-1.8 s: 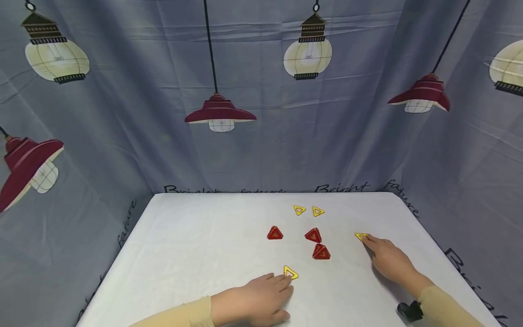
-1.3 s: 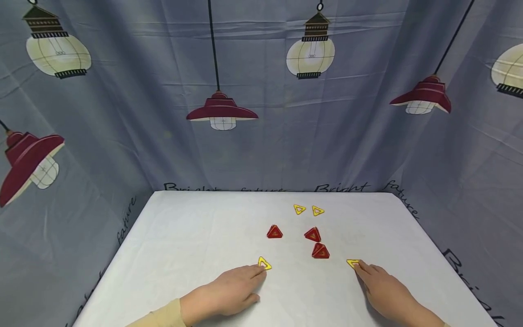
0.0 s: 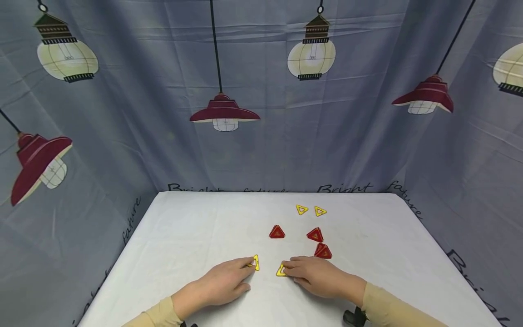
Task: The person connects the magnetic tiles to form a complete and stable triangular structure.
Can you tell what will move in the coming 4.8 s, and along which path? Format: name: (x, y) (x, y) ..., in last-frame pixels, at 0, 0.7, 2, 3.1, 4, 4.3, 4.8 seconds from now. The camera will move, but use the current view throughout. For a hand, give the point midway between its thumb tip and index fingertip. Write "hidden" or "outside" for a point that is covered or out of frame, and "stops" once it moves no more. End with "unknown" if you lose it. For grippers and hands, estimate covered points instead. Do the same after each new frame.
yellow and red triangular magnetic tile: (283, 271) (277, 273) (275, 271) (275, 271) (274, 270) (270, 268) (265, 267)
left hand: (257, 278) (259, 276) (260, 264) (263, 266) stops
right hand: (293, 278) (285, 279) (280, 273) (279, 272) (278, 272) (274, 270) (270, 269)

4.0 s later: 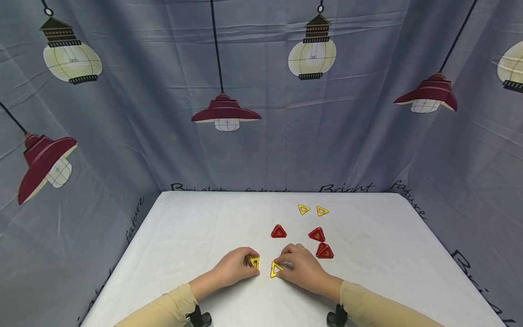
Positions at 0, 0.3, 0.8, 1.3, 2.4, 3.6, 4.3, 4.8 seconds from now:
right hand: (280, 271) (276, 269) (271, 268) (271, 268) (277, 257) (335, 218) (332, 220) (339, 226)

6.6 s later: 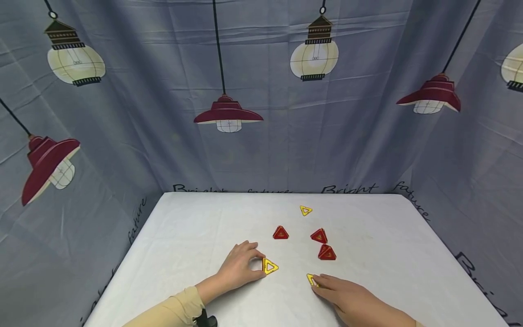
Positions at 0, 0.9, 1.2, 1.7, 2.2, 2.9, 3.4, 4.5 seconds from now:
yellow and red triangular magnetic tile: (313, 280) (290, 264) (290, 263) (290, 262) (289, 261) (283, 260) (280, 262) (273, 263)
right hand: (324, 299) (296, 269) (295, 263) (295, 266) (293, 266) (286, 265) (283, 265) (277, 266)

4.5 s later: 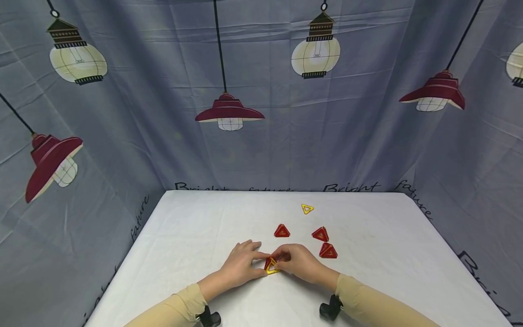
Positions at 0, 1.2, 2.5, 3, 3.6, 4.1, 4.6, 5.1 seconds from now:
right hand: (278, 264) (277, 263) (279, 258) (300, 226) (335, 208) (333, 208) (327, 210) (324, 212)

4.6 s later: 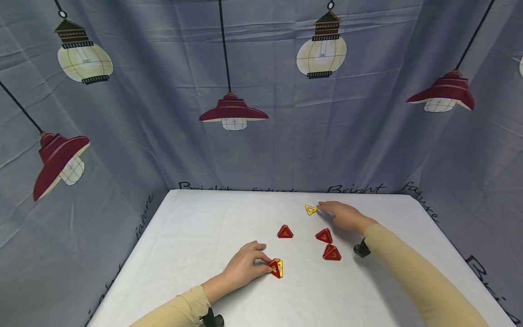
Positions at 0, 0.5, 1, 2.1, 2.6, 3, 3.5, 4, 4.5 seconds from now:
yellow and red triangular magnetic tile: (311, 210) (310, 209) (316, 211) (343, 232) (350, 249) (353, 268) (335, 288) (305, 285) (302, 282)
right hand: (332, 212) (328, 214) (332, 217) (360, 240) (368, 258) (372, 277) (353, 295) (319, 290) (309, 285)

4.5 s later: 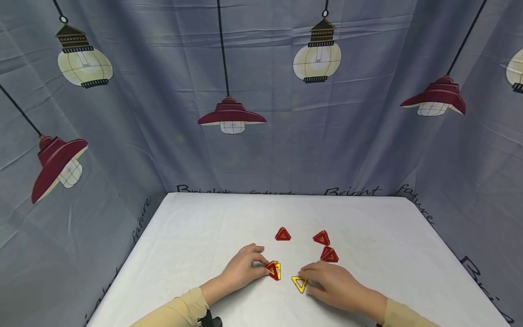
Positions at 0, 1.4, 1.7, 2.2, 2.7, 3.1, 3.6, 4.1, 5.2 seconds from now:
right hand: (307, 287) (300, 285) (299, 286) (299, 284) stops

